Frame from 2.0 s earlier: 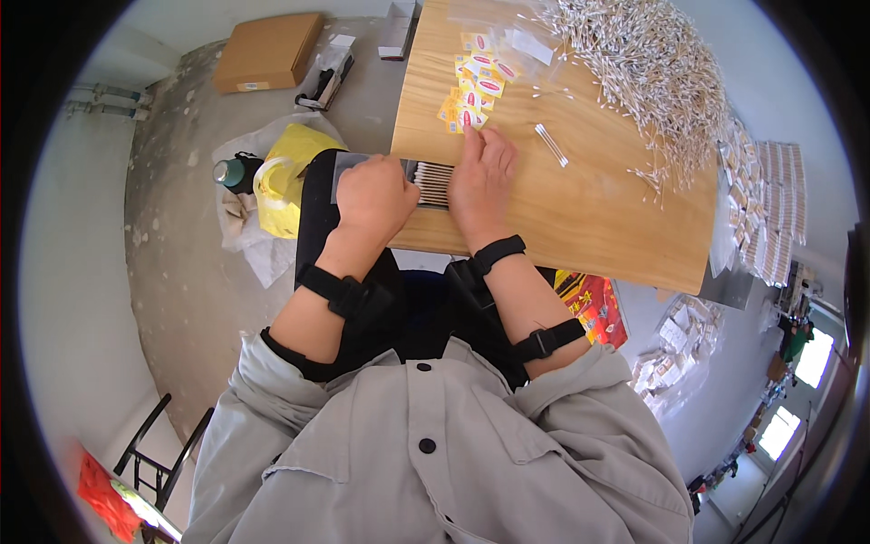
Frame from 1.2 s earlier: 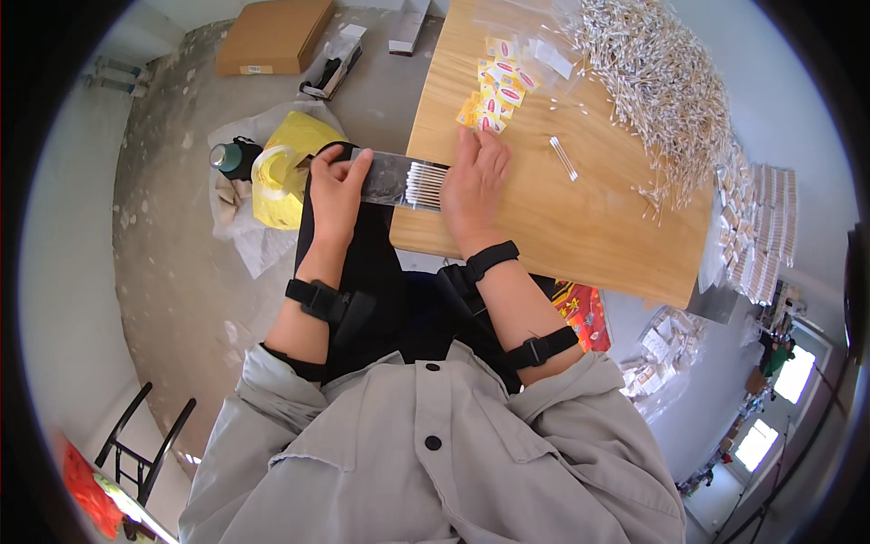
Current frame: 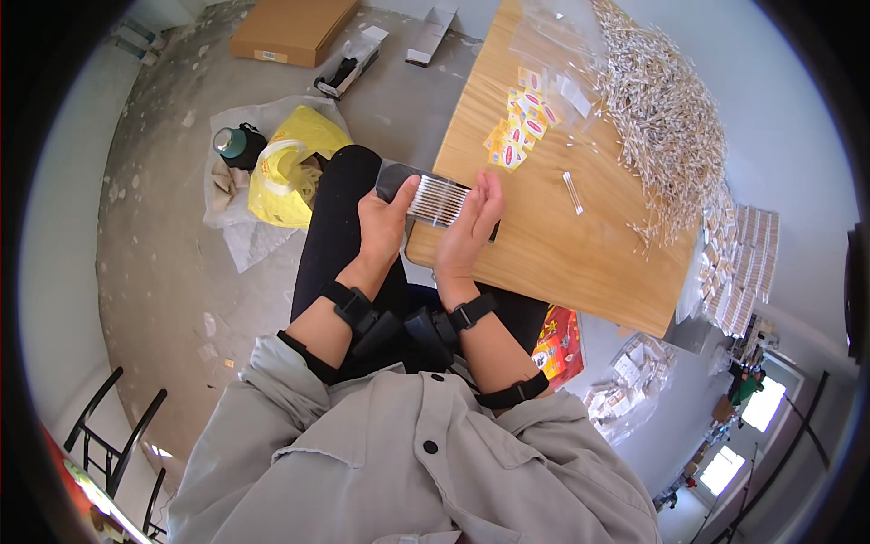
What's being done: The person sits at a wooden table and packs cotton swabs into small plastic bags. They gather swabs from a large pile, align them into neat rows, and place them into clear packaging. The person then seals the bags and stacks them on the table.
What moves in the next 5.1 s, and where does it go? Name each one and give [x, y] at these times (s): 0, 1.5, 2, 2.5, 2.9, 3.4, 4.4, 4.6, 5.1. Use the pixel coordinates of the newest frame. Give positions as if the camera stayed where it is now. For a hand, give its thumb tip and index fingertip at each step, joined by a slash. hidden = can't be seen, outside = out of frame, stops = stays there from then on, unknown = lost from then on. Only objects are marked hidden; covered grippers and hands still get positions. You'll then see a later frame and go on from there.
row of cotton swabs: [439, 201] [439, 200] [439, 201] [433, 199] [433, 199] [437, 199] [458, 202] stops
yellow paper label: [510, 158] [517, 153] [525, 165] [467, 206] [450, 203] [444, 202] [435, 200] stops
second row of cotton swabs: [574, 193] [574, 193] [574, 193] [574, 193] [574, 193] [574, 193] [563, 195] [556, 201] [536, 223]
left hand: [415, 179]/[416, 184] [394, 171]/[405, 171] [397, 169]/[407, 173] [408, 174]/[411, 175] [409, 175]/[412, 175] [396, 163]/[405, 170] [471, 207]/[480, 161] [523, 251]/[537, 200] [527, 262]/[537, 214]
right hand: [475, 192]/[489, 174] [518, 153]/[529, 144] [534, 171]/[542, 164] [483, 208]/[486, 202] [462, 201]/[469, 192] [502, 190]/[505, 172] [557, 209]/[568, 199] [543, 206]/[551, 190] [564, 176]/[567, 174]

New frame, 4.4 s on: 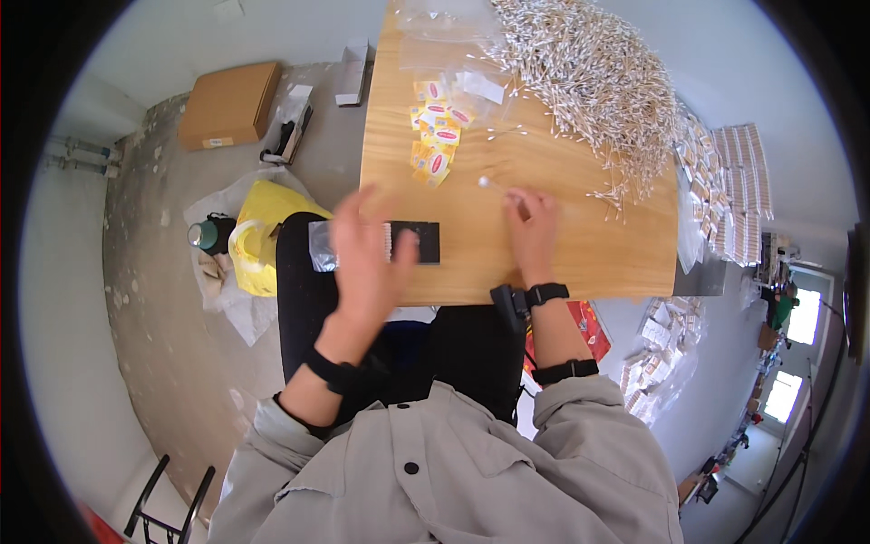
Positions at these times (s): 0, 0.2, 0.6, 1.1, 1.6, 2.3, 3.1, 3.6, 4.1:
second row of cotton swabs: [503, 190] [498, 199] [481, 229] [484, 231] [485, 228] [488, 226] [491, 223] [487, 220] [490, 228]
left hand: [403, 239]/[389, 195] [478, 261]/[472, 207] [488, 269]/[481, 220] stops
right hand: [506, 205]/[515, 192] [488, 209]/[491, 190] [502, 170]/[506, 167] [496, 192]/[494, 190] [506, 199]/[504, 190] [588, 193]/[598, 189] [514, 164]/[513, 151] [494, 216]/[496, 205] [504, 218]/[505, 207]

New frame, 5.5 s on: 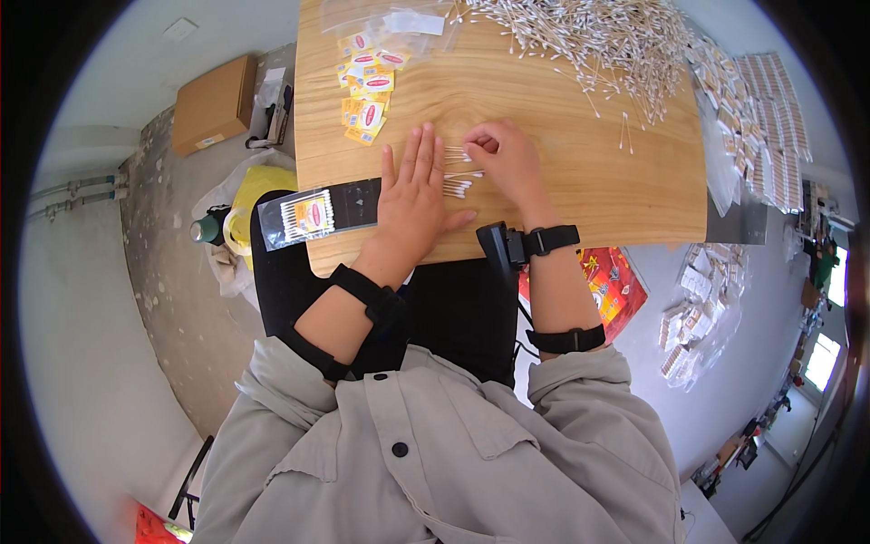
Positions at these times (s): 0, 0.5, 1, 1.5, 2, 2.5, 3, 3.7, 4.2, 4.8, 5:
second row of cotton swabs: [449, 170] [450, 179] [454, 185] [455, 189] [452, 189] [449, 186] [422, 191] [415, 194] [381, 198] stops
left hand: [471, 213]/[436, 138] [456, 216]/[432, 148] [465, 225]/[440, 161] [464, 222]/[442, 164] [463, 223]/[441, 165] [460, 218]/[428, 156] [446, 236]/[403, 170] [440, 236]/[395, 169] [413, 237]/[360, 178] unknown
right hand: [465, 145]/[468, 142] [490, 182]/[496, 166] [488, 155]/[492, 149] [622, 148]/[645, 152] [522, 166]/[525, 162] [491, 159]/[482, 140] [461, 155]/[443, 134] [499, 132]/[505, 125] [399, 155]/[401, 135] [399, 162]/[392, 129] [394, 158]/[385, 127]

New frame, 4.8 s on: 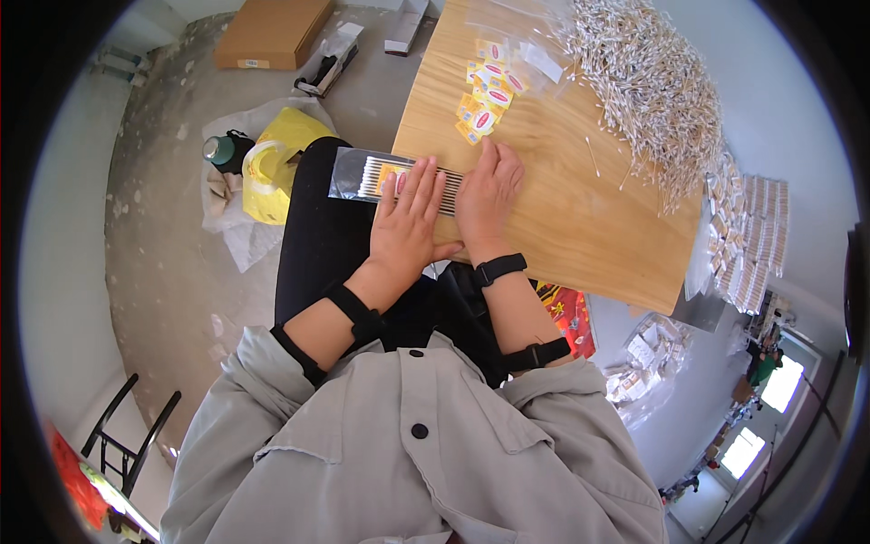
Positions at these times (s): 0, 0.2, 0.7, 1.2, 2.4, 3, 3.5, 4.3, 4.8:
second row of cotton swabs: [444, 192] [445, 192] [437, 188] [438, 189] [425, 185] [394, 180] stops
loose bunch of cotton swabs: hidden hidden hidden hidden hidden hidden hidden [645, 174] [572, 159]
right hand: [478, 169]/[487, 139] [477, 164]/[484, 134] [477, 163]/[479, 138] [478, 164]/[481, 139] [475, 169]/[476, 150] [426, 161]/[436, 138] [537, 172]/[571, 170] [624, 168]/[651, 170] [576, 178]/[581, 161]

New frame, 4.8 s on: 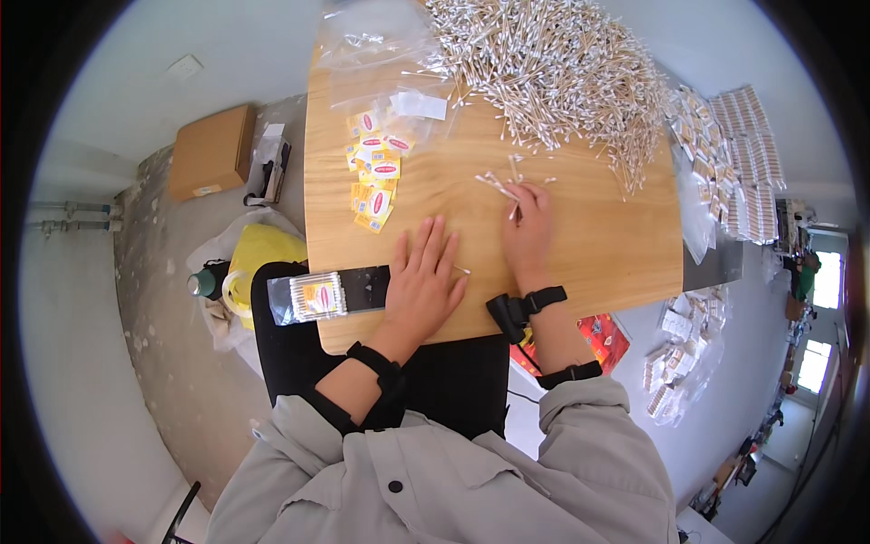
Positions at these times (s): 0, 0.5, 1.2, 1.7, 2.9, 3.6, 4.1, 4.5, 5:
loose bunch of cotton swabs: [500, 188] [459, 235] [454, 248] [449, 248] [445, 250] [457, 253] [445, 263] stops
left hand: [462, 279]/[451, 231] [460, 278]/[444, 227] [447, 295]/[423, 240] [448, 292]/[419, 237] [454, 319]/[450, 264] [468, 308]/[446, 240] [461, 337]/[459, 275] [454, 344]/[441, 270] [452, 344]/[439, 262]
right hand: [513, 205]/[510, 186] [472, 223]/[479, 207] [449, 261]/[466, 214] [462, 254]/[467, 227] [456, 218]/[464, 202] [488, 222]/[472, 214] [480, 239]/[468, 222] [468, 267]/[470, 257] [489, 245]/[492, 242]

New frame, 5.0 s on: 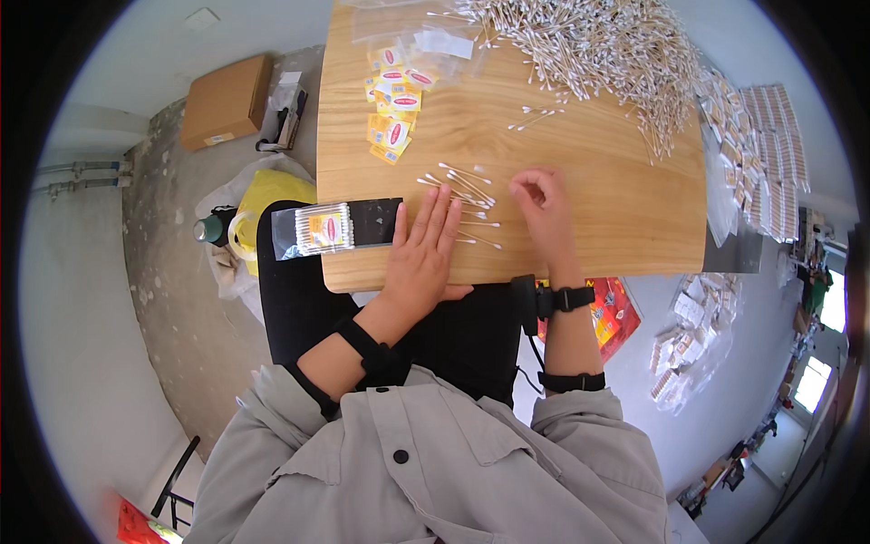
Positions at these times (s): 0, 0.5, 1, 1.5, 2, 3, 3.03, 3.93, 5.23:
loose bunch of cotton swabs: [462, 199] [459, 201] [461, 200] [461, 209] [468, 213] [473, 221] [471, 221] [448, 212] [409, 220]
left hand: [465, 291]/[457, 200] [465, 292]/[457, 202] [466, 291]/[460, 202] [465, 273]/[444, 177] [464, 287]/[458, 196] [468, 261]/[456, 189] [465, 256]/[453, 186] [458, 258]/[418, 182] [421, 269]/[394, 201]
right hand: [511, 189]/[514, 186] [470, 196]/[469, 185] [469, 191]/[470, 183] [467, 178]/[469, 173] [487, 220]/[492, 206] [517, 208]/[518, 187] [517, 209]/[517, 187] [496, 196]/[503, 175] [429, 194]/[424, 171]

